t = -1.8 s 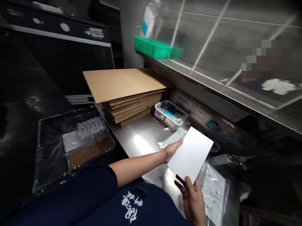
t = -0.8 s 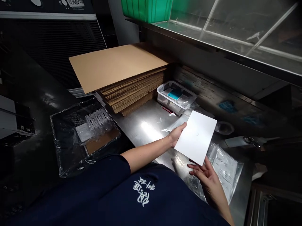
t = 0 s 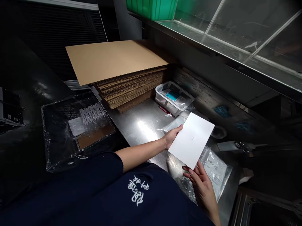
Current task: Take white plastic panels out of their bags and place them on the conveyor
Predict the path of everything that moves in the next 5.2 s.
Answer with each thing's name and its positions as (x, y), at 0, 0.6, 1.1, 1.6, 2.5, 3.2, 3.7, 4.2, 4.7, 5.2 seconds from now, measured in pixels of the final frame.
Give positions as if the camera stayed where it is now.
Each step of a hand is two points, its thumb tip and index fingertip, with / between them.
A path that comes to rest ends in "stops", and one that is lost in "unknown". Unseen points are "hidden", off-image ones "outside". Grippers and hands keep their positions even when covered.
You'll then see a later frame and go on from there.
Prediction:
white plastic panel: (192, 140) (195, 144) (196, 145) (195, 147) (207, 154) (213, 159) (211, 158) (204, 153) (181, 141) (177, 132)
left hand: (181, 126)/(194, 135) (186, 129)/(198, 138) (185, 130)/(196, 135) (182, 129)/(194, 136) (207, 207)/(215, 149) (196, 164)/(199, 162) (195, 133)/(202, 142) (194, 138)/(197, 143) (177, 153)/(171, 133) (171, 143)/(168, 128)
right hand: (192, 168)/(196, 157) (204, 149)/(206, 144) (200, 147)/(203, 140) (213, 150)/(207, 147) unknown

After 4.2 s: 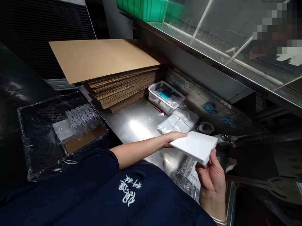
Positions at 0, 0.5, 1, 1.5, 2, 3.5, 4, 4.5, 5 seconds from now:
white plastic panel: (196, 146) (175, 136) (172, 128) (185, 134) (181, 135) (154, 130) (162, 128) (162, 130) (166, 133)
small white wipe: hidden hidden (205, 131) (225, 138) (197, 123) (201, 137) stops
left hand: (187, 133)/(190, 138) (172, 148)/(165, 130) (167, 139)/(163, 125) (180, 143)/(176, 130) (176, 144)/(173, 128) (145, 144)/(147, 126) (152, 142)/(152, 125) (155, 144)/(153, 126) (152, 132)/(155, 126)
right hand: (212, 150)/(208, 146) (190, 133)/(186, 136) (202, 131)/(206, 132) (227, 136)/(229, 137) (193, 129)/(190, 124) (175, 136)/(175, 137) (170, 139)/(171, 135) (173, 140)/(180, 134) (168, 138)/(169, 135)

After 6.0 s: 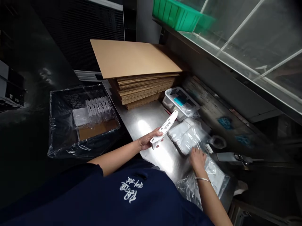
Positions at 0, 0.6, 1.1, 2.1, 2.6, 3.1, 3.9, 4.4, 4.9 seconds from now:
white plastic panel: (164, 129) (178, 136) (186, 146) hidden hidden (195, 120) outside (218, 187) (234, 200)
clear plastic bag: (188, 134) (197, 137) (198, 136) (177, 138) (174, 139) (191, 129) outside (221, 203) (248, 221)
left hand: (162, 134)/(165, 129) (171, 134)/(182, 138) (175, 152)/(178, 135) unknown
right hand: (193, 156)/(193, 152) (185, 146)/(184, 147) (204, 143)/(200, 144) (144, 149)/(146, 153) (163, 145)/(161, 146) (181, 128)/(189, 123) outside (238, 200)/(232, 194) (236, 205)/(252, 199)

